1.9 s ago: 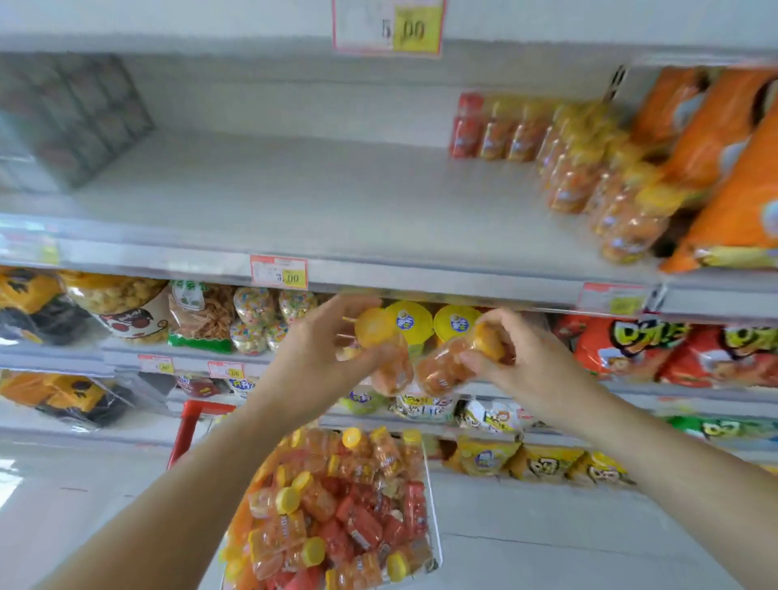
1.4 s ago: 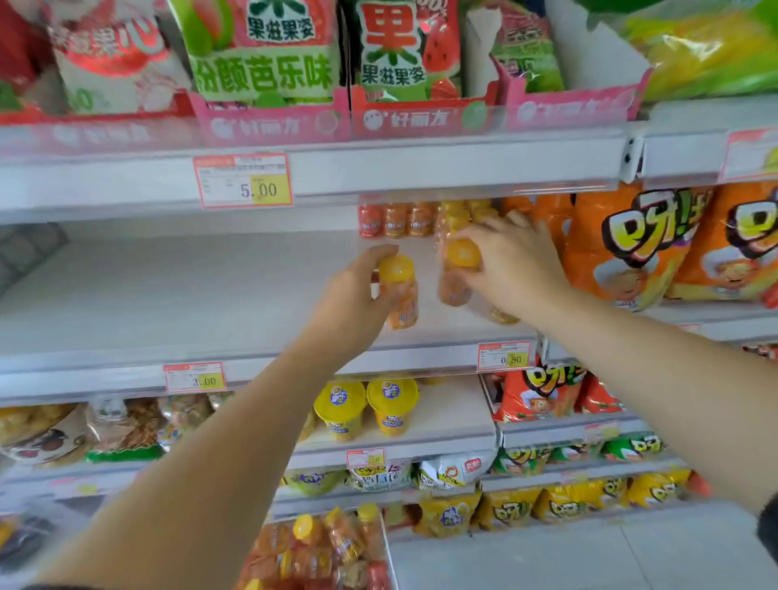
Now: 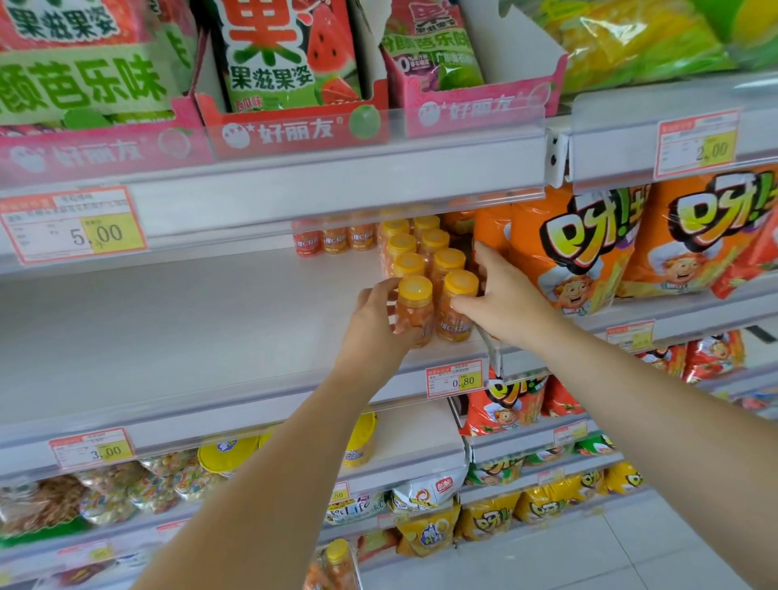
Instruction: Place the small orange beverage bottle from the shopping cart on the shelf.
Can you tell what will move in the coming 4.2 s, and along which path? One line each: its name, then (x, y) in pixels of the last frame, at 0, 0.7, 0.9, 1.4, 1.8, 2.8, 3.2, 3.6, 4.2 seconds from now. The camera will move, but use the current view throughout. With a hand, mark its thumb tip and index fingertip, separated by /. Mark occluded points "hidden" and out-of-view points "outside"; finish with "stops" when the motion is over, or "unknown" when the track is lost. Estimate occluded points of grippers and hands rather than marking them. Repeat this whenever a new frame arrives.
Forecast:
small orange bottle with yellow cap: hidden hidden hidden hidden hidden hidden outside (249, 531) (285, 322)
small orange bottle with yellow cap: outside outside outside outside outside outside outside (346, 487) (341, 312)
left hand: (421, 327)/(403, 283) (440, 328)/(414, 278) (434, 318)/(406, 278) (323, 481)/(338, 448) outside outside outside (249, 521)/(243, 469) (290, 316)/(287, 281)
right hand: (448, 300)/(473, 239) (444, 310)/(451, 264) (443, 318)/(468, 261) (390, 439)/(370, 426) outside outside outside (352, 520)/(340, 489) (324, 328)/(352, 299)

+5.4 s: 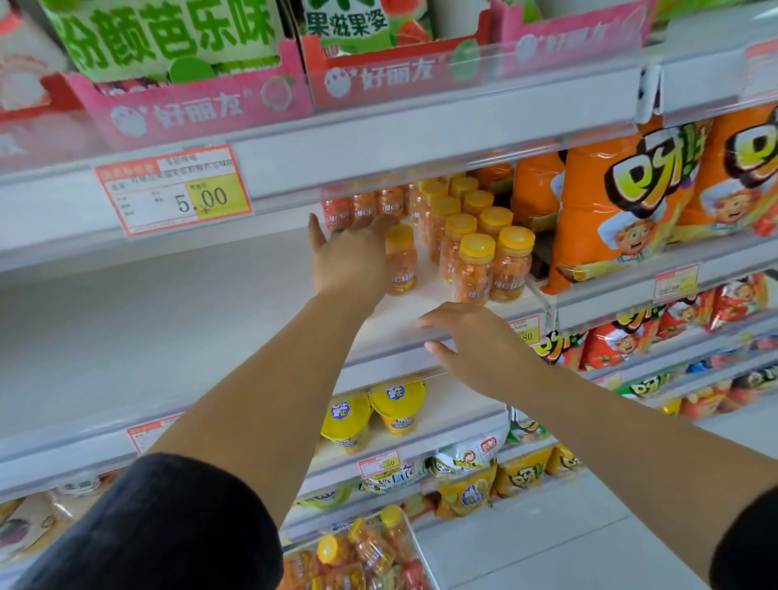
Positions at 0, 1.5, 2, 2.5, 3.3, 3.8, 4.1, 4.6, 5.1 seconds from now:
small orange bottle with yellow cap: (400, 258) (397, 209) (399, 207) (396, 207) hidden hidden hidden hidden hidden
small orange bottle with yellow cap: (371, 545) (371, 545) (371, 545) (371, 545) (371, 545) (371, 545) (374, 537) (374, 537) (370, 561)
left hand: (399, 251)/(392, 218) (374, 264)/(384, 241) (375, 260)/(382, 227) (369, 262)/(375, 230) outside outside outside outside outside
right hand: (429, 342)/(416, 321) (386, 268)/(390, 258) (384, 267)/(395, 256) (383, 267)/(392, 249) outside (377, 580)/(379, 531) (380, 567)/(392, 528) (377, 561)/(394, 525) outside/(371, 572)

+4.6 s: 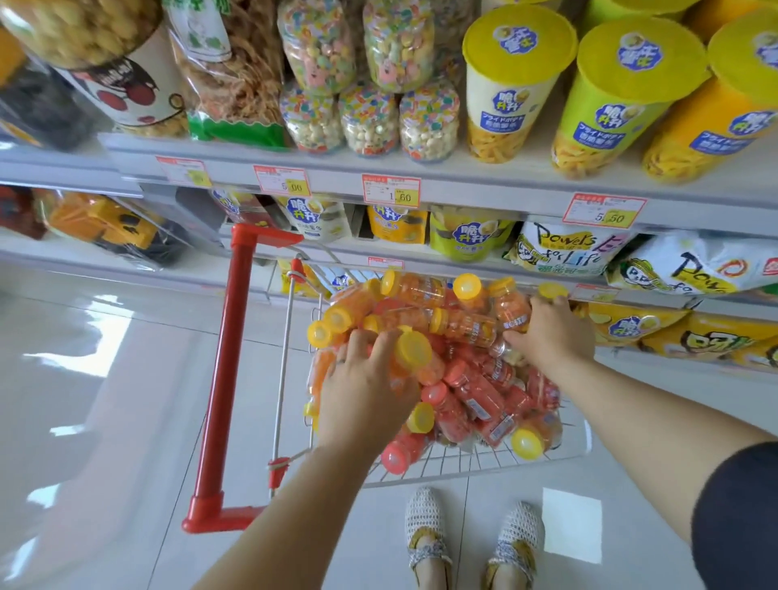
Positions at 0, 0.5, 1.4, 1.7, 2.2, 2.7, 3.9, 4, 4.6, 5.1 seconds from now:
small orange bottle with yellow cap: (406, 354) (532, 349) hidden hidden outside outside outside outside hidden hidden
small orange bottle with yellow cap: (511, 307) (643, 294) hidden hidden outside outside outside outside outside outside
left hand: (416, 380)/(398, 333) (548, 336)/(512, 316) unknown
right hand: (505, 330)/(538, 307) (596, 352)/(607, 315) unknown

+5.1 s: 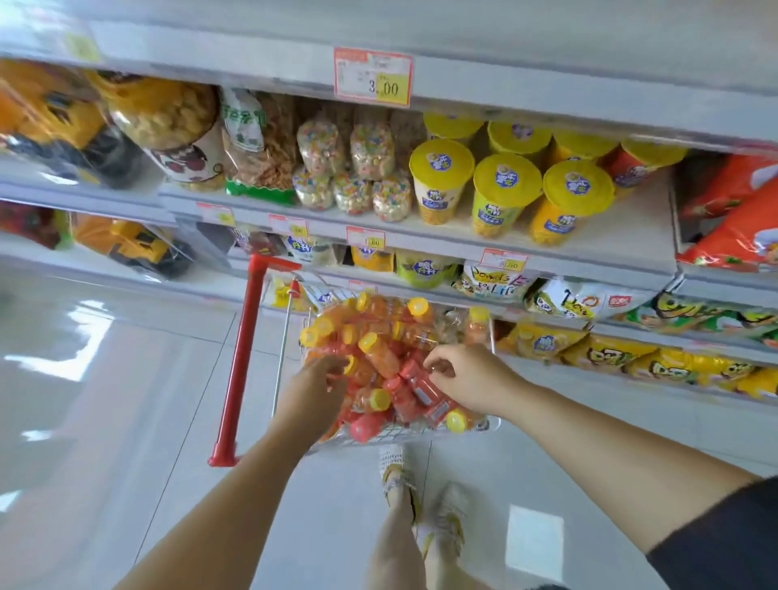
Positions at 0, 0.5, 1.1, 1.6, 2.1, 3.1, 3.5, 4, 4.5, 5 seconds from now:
small orange bottle with yellow cap: hidden (316, 364) (316, 369) (454, 293) (663, 158) outside outside outside outside outside
small orange bottle with yellow cap: (379, 354) (379, 354) (399, 340) (592, 287) outside outside outside outside outside outside
left hand: (340, 381)/(350, 367) (330, 410)/(346, 384) (350, 405)/(345, 366) (484, 337)/(458, 282) (681, 181)/(628, 132) outside (690, 3)/outside outside outside outside
right hand: (431, 375)/(421, 371) (386, 381)/(377, 372) (391, 373)/(378, 362) (575, 346)/(576, 309) outside (704, 2)/outside (702, 47)/outside (703, 51)/(696, 41) (703, 40)/(706, 11) (695, 44)/(706, 2)

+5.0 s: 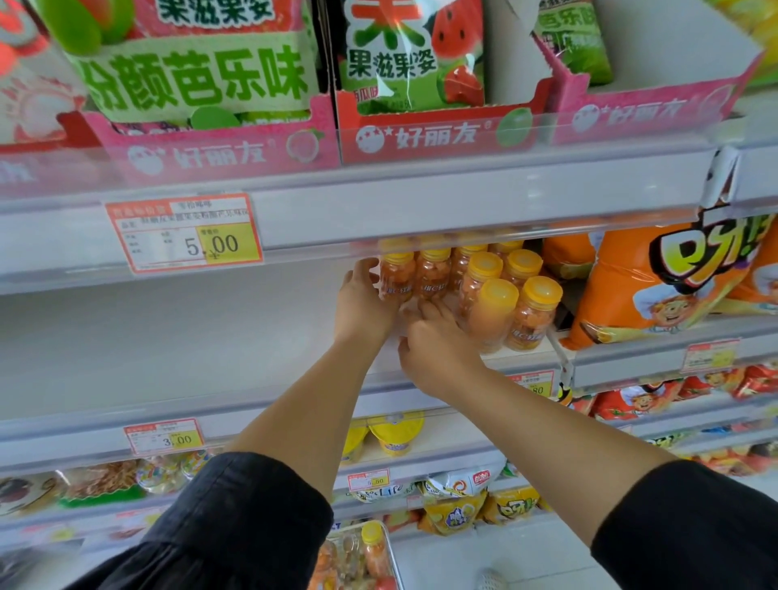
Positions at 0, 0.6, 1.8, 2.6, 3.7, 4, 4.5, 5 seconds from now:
small orange bottle with yellow cap: (433, 269) (417, 288) hidden hidden hidden hidden hidden hidden
small orange bottle with yellow cap: hidden hidden (250, 566) (295, 587) (429, 309) (435, 296) (440, 293) (446, 277)
small orange bottle with yellow cap: hidden hidden outside outside (338, 330) (334, 311) (328, 309) (349, 310)
small orange bottle with yellow cap: hidden hidden hidden outside (361, 384) (359, 360) (348, 357) (341, 359)
left hand: (409, 291)/(380, 265) (209, 498)/(211, 471) outside outside (335, 356)/(322, 310) (335, 333)/(318, 294) (329, 331)/(312, 287) (342, 327)/(337, 281)
right hand: (406, 341)/(406, 308) (332, 519)/(321, 512) (279, 577)/(243, 567) (301, 556)/(305, 518) (406, 300)/(434, 280) (415, 287)/(440, 258) (427, 284)/(440, 256) (348, 332)/(322, 271)

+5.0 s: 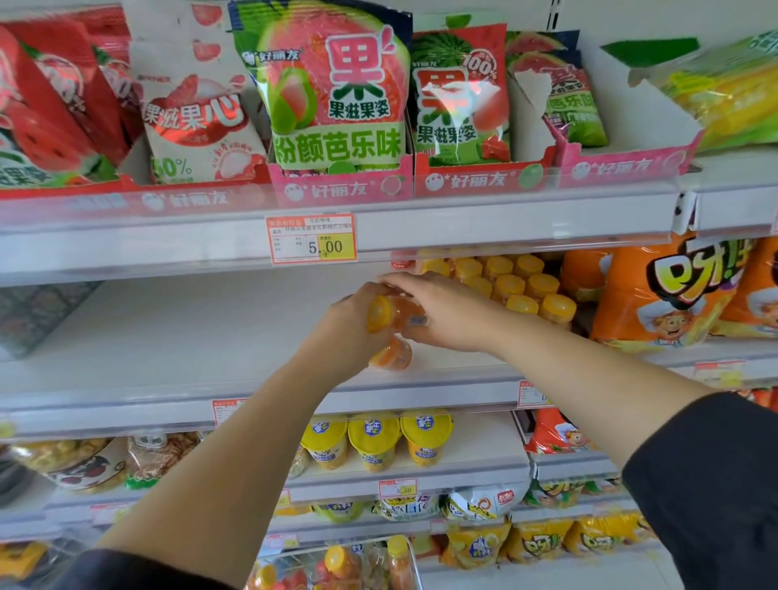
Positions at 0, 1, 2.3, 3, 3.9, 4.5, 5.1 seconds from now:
small orange bottle with yellow cap: (397, 314) (432, 316) (517, 331) (479, 335) stops
small orange bottle with yellow cap: (390, 353) (365, 343) (481, 332) (438, 313) stops
small orange bottle with yellow cap: (342, 567) (342, 567) (342, 567) (342, 567) (340, 570) outside (389, 430)
left hand: (392, 327)/(388, 291) (365, 326)/(366, 302) (485, 348)/(480, 305) (403, 400)/(417, 380) outside outside (411, 451)/(398, 413)
right hand: (396, 332)/(377, 283) (436, 307)/(413, 290) (528, 327)/(510, 308) (454, 403)/(442, 397) outside outside (407, 439)/(373, 416)

